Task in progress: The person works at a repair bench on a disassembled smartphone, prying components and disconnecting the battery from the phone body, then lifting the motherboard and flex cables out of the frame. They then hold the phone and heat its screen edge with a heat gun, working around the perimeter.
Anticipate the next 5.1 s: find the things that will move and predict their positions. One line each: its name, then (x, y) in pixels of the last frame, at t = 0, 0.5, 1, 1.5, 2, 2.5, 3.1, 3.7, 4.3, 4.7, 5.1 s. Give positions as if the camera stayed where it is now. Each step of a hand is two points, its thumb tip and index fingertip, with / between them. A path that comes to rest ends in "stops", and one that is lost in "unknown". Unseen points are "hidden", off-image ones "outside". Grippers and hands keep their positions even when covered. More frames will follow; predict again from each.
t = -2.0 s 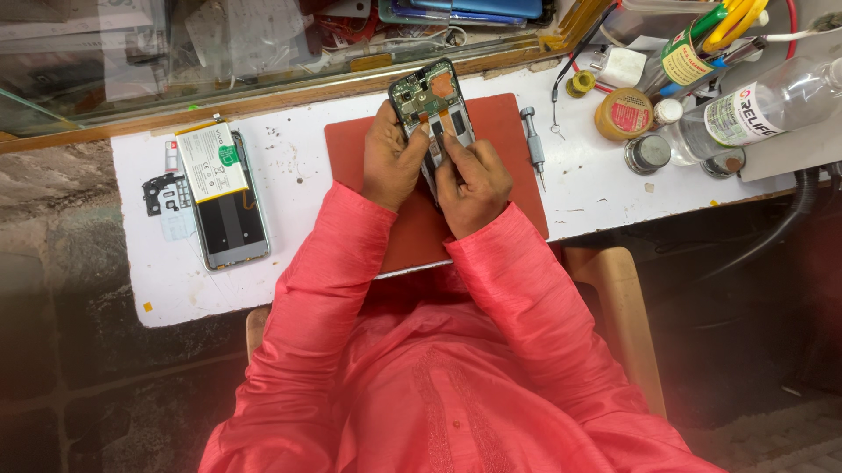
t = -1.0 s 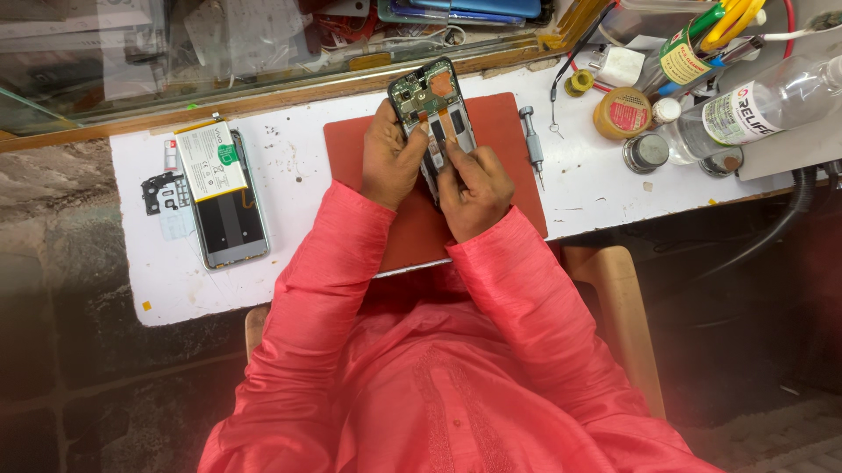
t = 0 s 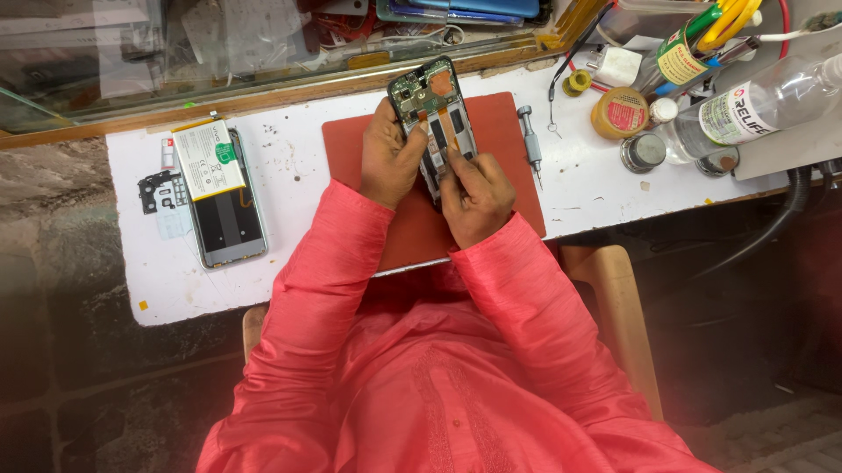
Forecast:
opened smartphone body: (433, 124) (435, 125) (435, 126) (440, 130) (441, 132) (442, 133) (444, 137) (440, 135) (440, 124) stops
thin metal pry blade: (443, 155) (447, 160) (449, 167) (455, 170) (456, 176) (459, 179) (463, 188) (462, 161) (439, 144) stops
right hand: (450, 167)/(451, 147) (454, 172)/(453, 152) (458, 177)/(455, 158) (462, 181)/(460, 161) (463, 187)/(462, 165) (466, 192)/(464, 173) (467, 199)/(466, 178) (462, 171)/(469, 148) (445, 152)/(448, 133) (443, 152)/(444, 131) (442, 156)/(441, 134)

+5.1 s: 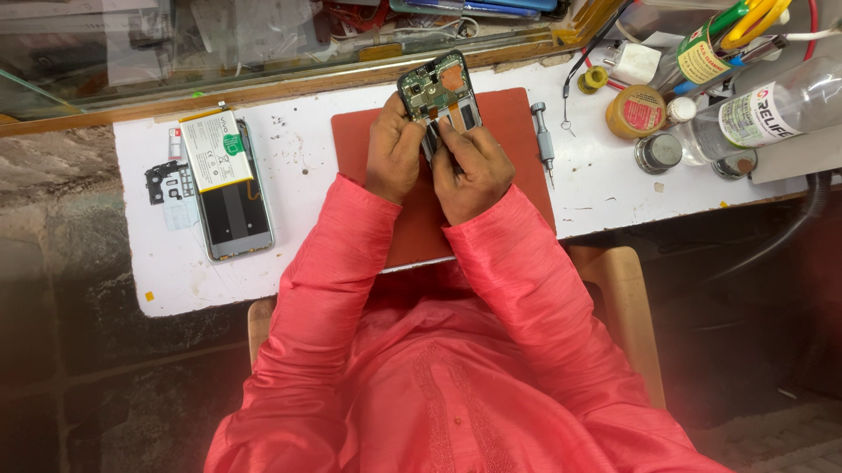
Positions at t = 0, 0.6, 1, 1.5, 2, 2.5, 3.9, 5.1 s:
thin metal pry blade: (435, 131) (438, 132) (438, 133) (437, 135) (437, 137) (442, 138) (446, 146) (448, 156)
right hand: (444, 143)/(442, 118) (447, 143)/(446, 119) (447, 143)/(446, 120) (448, 147)/(444, 123) (449, 151)/(445, 124) (453, 150)/(449, 127) (456, 159)/(453, 136) (457, 169)/(455, 148)

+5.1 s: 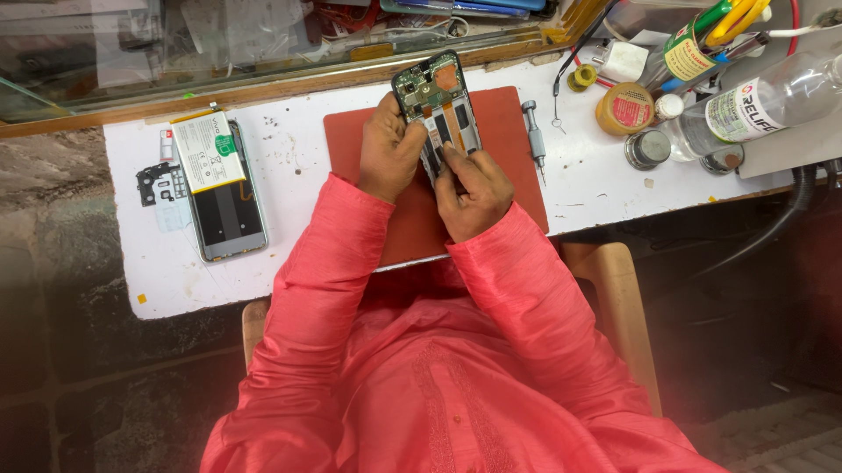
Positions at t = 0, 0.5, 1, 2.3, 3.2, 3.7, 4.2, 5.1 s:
opened smartphone body: (437, 117) (438, 118) (438, 120) (443, 126) (444, 131) (445, 134) stops
thin metal pry blade: (439, 154) (442, 158) (442, 160) (449, 173) (449, 180) (451, 187) (451, 188) (580, 156)
right hand: (448, 166)/(447, 145) (449, 170)/(448, 149) (451, 173)/(448, 153) (457, 186)/(454, 164) (458, 194)/(455, 173) (461, 202)/(457, 180) (461, 202)/(456, 183) (588, 156)/(602, 147)

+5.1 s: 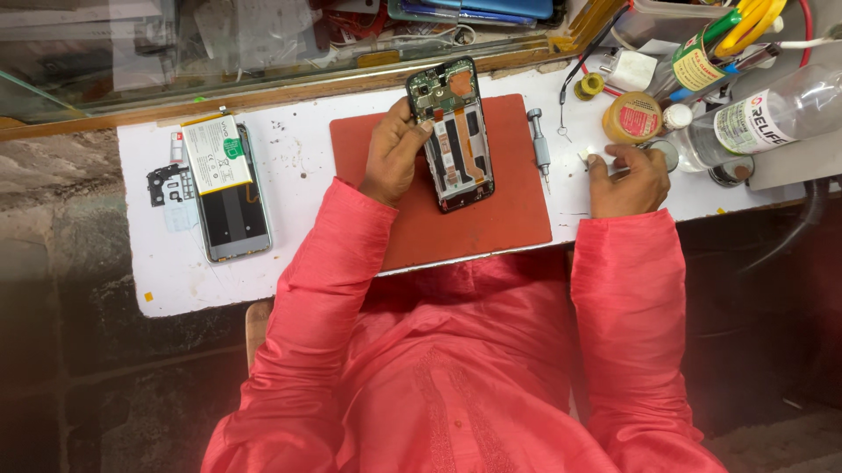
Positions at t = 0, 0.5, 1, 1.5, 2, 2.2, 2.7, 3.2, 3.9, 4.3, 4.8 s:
right hand: (593, 157)/(609, 147) (449, 143)/(447, 128) (458, 136)/(447, 126) (456, 183)/(463, 177) (462, 220)/(471, 214) (462, 229)/(472, 224) (462, 244)/(470, 237) (477, 186)/(487, 171) (444, 129)/(454, 116) (445, 129)/(455, 124) (449, 135)/(459, 131)

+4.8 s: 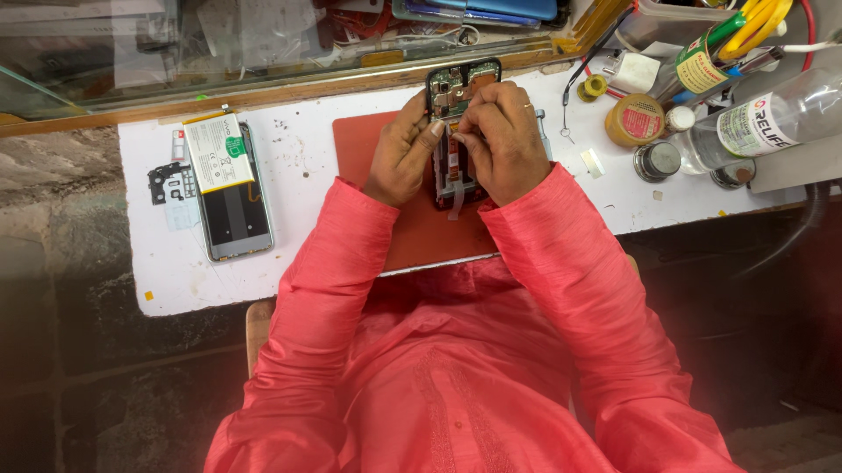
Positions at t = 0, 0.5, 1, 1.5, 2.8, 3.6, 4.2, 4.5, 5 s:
opened smartphone body: (458, 134) (456, 136) (454, 133) (452, 130) (447, 127) (444, 132) (430, 143) (433, 138) (445, 150)
left hand: (439, 122)/(451, 84) (437, 121)/(450, 86) (435, 119)/(445, 82) (433, 115)/(445, 80) (427, 116)/(428, 85) (422, 124)/(418, 96) (401, 112)/(389, 96) (404, 108)/(390, 91) (376, 154)/(359, 147)
right hand: (458, 132)/(470, 128) (457, 126)/(463, 116) (450, 124)/(459, 117) (454, 130)/(462, 120) (470, 220)/(466, 207) (480, 231)/(484, 220) (442, 227)/(482, 190) (474, 192)/(487, 173) (502, 147)/(507, 122)

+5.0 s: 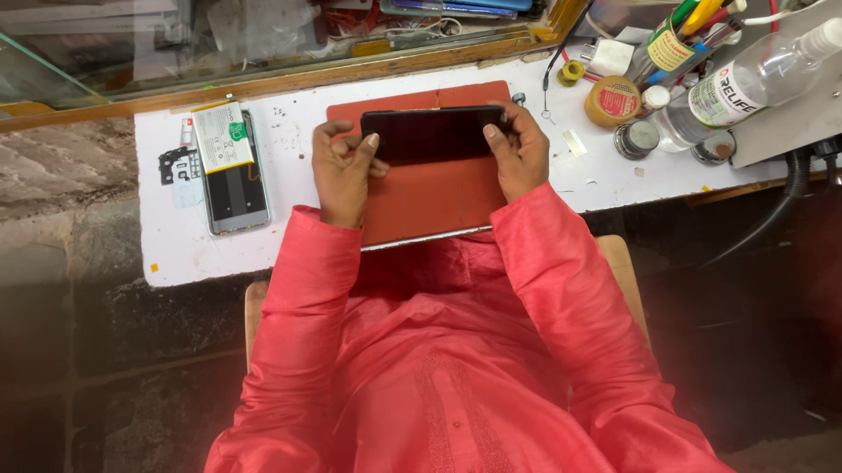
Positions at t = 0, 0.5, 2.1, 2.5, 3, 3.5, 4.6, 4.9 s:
opened smartphone body: (434, 134) (430, 137) (416, 119) (412, 116) (409, 116) (388, 105) (407, 63) (404, 64)
thin metal pry blade: (574, 143) (574, 143) hidden hidden (581, 66) (566, 107) (571, 195) (500, 106)
left hand: (371, 137)/(356, 132) (359, 146)/(366, 132) (364, 139)/(351, 110) (356, 139)/(343, 111) (354, 139)/(340, 110) (325, 112)/(312, 79) (408, 21)/outside (407, 16)/outside
right hand: (487, 130)/(491, 108) (485, 130)/(490, 96) outside (544, 92)/(542, 60) (569, 42)/(575, 28) (551, 92)/(563, 81) (582, 187)/(585, 182) (525, 102)/(529, 96)

